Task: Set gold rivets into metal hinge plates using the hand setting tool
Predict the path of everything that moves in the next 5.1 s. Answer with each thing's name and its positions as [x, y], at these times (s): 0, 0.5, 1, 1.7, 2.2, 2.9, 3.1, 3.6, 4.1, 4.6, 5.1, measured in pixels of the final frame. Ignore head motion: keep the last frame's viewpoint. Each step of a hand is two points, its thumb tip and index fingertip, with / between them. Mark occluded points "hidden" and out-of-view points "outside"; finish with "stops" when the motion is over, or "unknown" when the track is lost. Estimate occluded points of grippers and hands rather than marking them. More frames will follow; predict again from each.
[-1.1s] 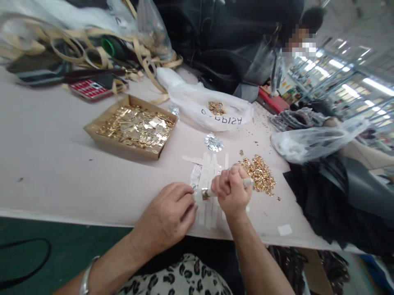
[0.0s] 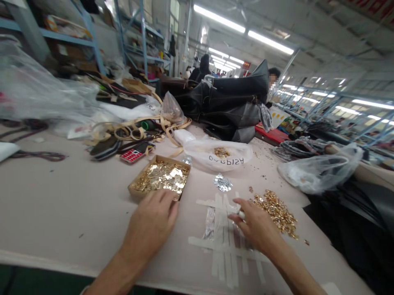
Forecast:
tape-wrapped hand setting tool: [241, 216] [250, 234] stops
gold metal hinge plate: hidden hidden hidden hidden [171, 190] [190, 193] [200, 209] [210, 223] [217, 226] [225, 225] [219, 232]
small gold rivet: hidden hidden hidden [233, 206] [212, 235] [209, 224] [208, 224] [211, 226] [218, 227] hidden hidden
right hand: [233, 212]/[234, 200] [250, 215]/[247, 208] [252, 190]/[250, 190] [237, 208]/[234, 208] [218, 237]/[214, 241] [213, 225]/[211, 227] [212, 225]/[210, 225] [214, 226]/[211, 227] [217, 226]/[216, 230] [243, 204]/[241, 201] [237, 192]/[228, 191]

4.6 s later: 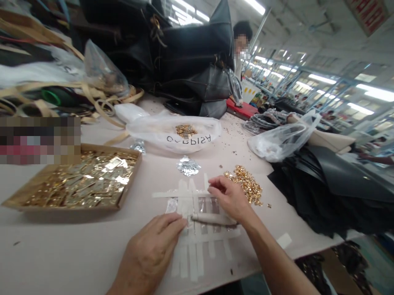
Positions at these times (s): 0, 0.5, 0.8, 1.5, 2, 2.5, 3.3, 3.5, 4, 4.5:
tape-wrapped hand setting tool: [216, 219] [216, 219] [216, 219] [216, 219] [216, 219] [216, 219] [219, 212] [224, 206] [202, 216] [195, 221]
gold metal hinge plate: [185, 220] [180, 227] [179, 228] [179, 231] [178, 231] [178, 235] [181, 229] [180, 230] [179, 232] [177, 233]
small silver washer: hidden hidden hidden [194, 177] [194, 194] [179, 231] hidden hidden hidden hidden
left hand: [177, 231]/[185, 225] [165, 252]/[184, 235] [169, 251]/[184, 235] [168, 252]/[185, 234] [168, 254]/[184, 236] [171, 255]/[186, 237] [172, 256]/[185, 237] [172, 255]/[185, 237] [172, 257]/[185, 240] [173, 257]/[184, 240]
right hand: [208, 190]/[206, 186] [203, 176]/[194, 176] [201, 178]/[198, 177] [197, 180]/[196, 182] [193, 199]/[195, 198] [185, 231]/[179, 233] [217, 213]/[214, 205] [236, 196]/[232, 190] [215, 189]/[225, 206] [203, 197]/[211, 219]

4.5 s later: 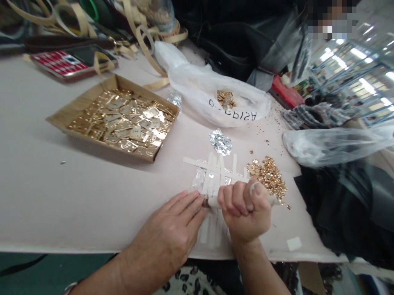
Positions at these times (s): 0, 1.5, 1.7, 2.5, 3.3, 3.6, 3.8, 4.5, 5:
tape-wrapped hand setting tool: [240, 202] [283, 243] [314, 281] [252, 214] [246, 206] [243, 207] [241, 205] [232, 208] [244, 242]
gold metal hinge plate: [205, 202] [214, 202] [210, 209] [211, 205] [209, 205] [209, 205] [209, 205] [206, 204] [205, 206]
left hand: [200, 222]/[210, 210] [199, 209]/[215, 203] [206, 205]/[210, 207] [199, 226]/[211, 218] [197, 232]/[210, 222] [199, 232]/[212, 216] [199, 231]/[212, 214] [201, 229]/[212, 215] [192, 226]/[194, 230]
right hand: [253, 180]/[253, 205] [255, 195]/[257, 223] [277, 211]/[275, 241] [269, 183]/[259, 203] [265, 177]/[258, 197] [263, 178]/[257, 198] [257, 181]/[257, 197] [228, 195]/[235, 218] [249, 194]/[254, 224]

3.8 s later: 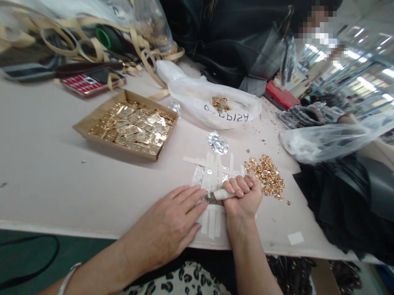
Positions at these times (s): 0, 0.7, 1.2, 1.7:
tape-wrapped hand setting tool: [233, 193] [229, 195] [226, 194] [244, 203]
left hand: [198, 221]/[209, 206] [200, 219]/[210, 207] [191, 215]/[193, 220] [201, 201]/[205, 188]
right hand: [249, 173]/[251, 190] [219, 181]/[226, 203] [234, 177]/[241, 204] [226, 202]/[234, 202]

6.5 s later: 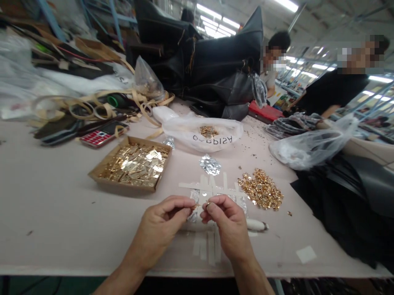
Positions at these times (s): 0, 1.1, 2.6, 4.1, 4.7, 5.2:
gold metal hinge plate: [196, 206] [196, 211] [206, 217] [206, 211] [206, 208] [205, 212]
small gold rivet: [206, 205] [197, 212] [207, 217] hidden hidden hidden
small silver washer: [204, 193] [204, 193] [204, 193] [214, 196] [206, 204] [204, 208]
left hand: [191, 208]/[194, 205] [191, 209]/[194, 208] [199, 218]/[206, 217] [207, 221]/[210, 220] [201, 223]/[209, 215] [202, 223]/[210, 215]
right hand: [209, 204]/[207, 206] [202, 215]/[197, 217] [209, 219]/[206, 218] [219, 200]/[214, 203] [212, 207]/[207, 211] [210, 207]/[204, 210]

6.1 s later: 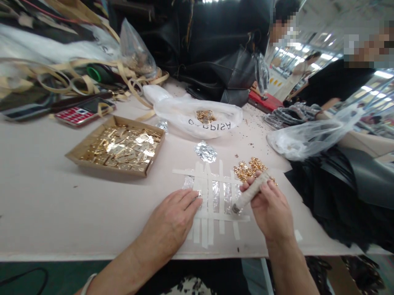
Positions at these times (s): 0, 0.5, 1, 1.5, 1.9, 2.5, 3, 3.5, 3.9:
tape-wrapped hand setting tool: [251, 193] [219, 188] [214, 186] [220, 187] [209, 182] [201, 185] [249, 204] [239, 201] [221, 193]
gold metal hinge plate: [199, 194] [199, 195] [197, 195] [199, 195] [197, 195] [196, 194] [208, 198] [198, 200] [197, 199]
left hand: [190, 209]/[202, 201] [190, 210]/[202, 203] [191, 211]/[201, 204] [191, 211]/[202, 205] [192, 212]/[203, 203] [192, 213]/[199, 211] [199, 198]/[206, 201] [196, 218]/[197, 215] [191, 220]/[199, 211]
right hand: [258, 184]/[253, 178] [236, 167]/[239, 184] [231, 168]/[237, 185] [234, 169]/[238, 187] [218, 171]/[224, 191] [210, 172]/[219, 195] [242, 184]/[249, 209] [242, 180]/[243, 202] [240, 170]/[238, 190]

